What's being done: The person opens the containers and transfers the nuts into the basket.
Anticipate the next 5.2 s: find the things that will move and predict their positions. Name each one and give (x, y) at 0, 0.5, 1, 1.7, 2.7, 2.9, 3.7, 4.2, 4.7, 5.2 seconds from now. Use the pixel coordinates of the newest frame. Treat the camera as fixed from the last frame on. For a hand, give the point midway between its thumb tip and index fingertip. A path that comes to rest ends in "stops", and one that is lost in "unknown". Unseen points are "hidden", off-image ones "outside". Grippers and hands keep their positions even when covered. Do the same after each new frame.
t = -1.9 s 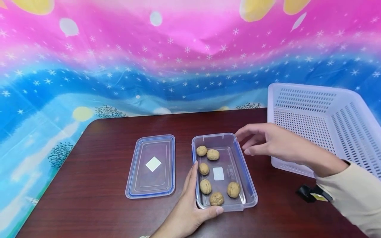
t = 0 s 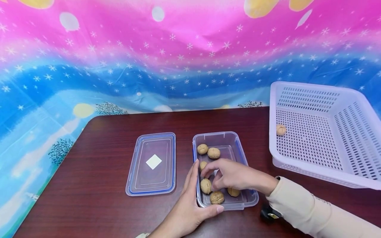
tan walnut: (206, 186) (206, 188) (206, 186) (209, 179) (233, 159) (242, 150) (283, 110) (291, 106) (290, 107) (286, 112)
right hand: (209, 186) (209, 189) (206, 188) (211, 180) (233, 160) (242, 150) (286, 110) (296, 104) (293, 107) (287, 111)

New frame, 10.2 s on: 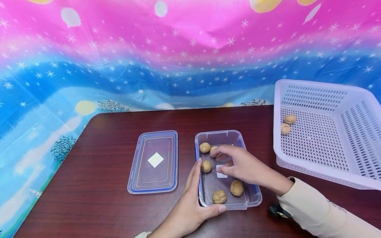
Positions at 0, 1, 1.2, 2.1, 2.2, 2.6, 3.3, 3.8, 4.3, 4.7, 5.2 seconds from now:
tan walnut: (207, 166) (207, 166) (206, 168) (207, 170) (207, 173) (206, 173) (209, 170) (219, 166) (239, 155) (266, 135) (295, 109)
right hand: (216, 164) (209, 168) (209, 169) (208, 174) (208, 174) (207, 174) (210, 170) (218, 167) (238, 156) (266, 136) (296, 110)

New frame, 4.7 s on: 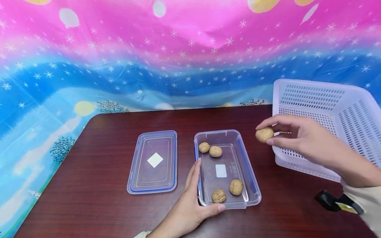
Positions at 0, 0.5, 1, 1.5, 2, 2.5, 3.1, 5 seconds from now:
tan walnut: (264, 134) (293, 108) (306, 102) (307, 109) (307, 114) (303, 121) (301, 125) (303, 125)
right hand: (265, 136) (295, 109) (306, 101) (309, 107) (308, 112) (303, 120) (302, 125) (312, 108)

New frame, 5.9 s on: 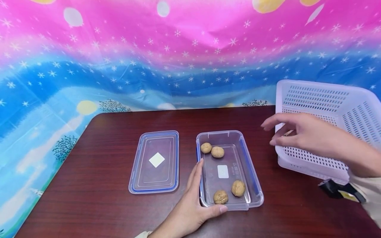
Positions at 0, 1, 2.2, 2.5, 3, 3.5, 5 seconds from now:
tan walnut: (221, 198) (221, 198) (220, 199) (218, 199) (217, 199) (218, 198) (224, 177)
right hand: (269, 136) (222, 176) (220, 195) (218, 198) (219, 200) (220, 202) (225, 180)

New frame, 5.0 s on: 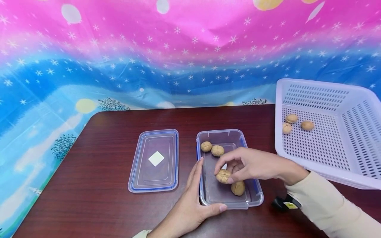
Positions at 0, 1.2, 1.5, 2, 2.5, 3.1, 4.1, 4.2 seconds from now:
tan walnut: (224, 176) (283, 120) (295, 113) (306, 114) (301, 124) (301, 132) (301, 135) (301, 135)
right hand: (224, 179) (286, 119) (299, 112) (309, 114) (306, 123) (305, 130) (303, 133) (303, 133)

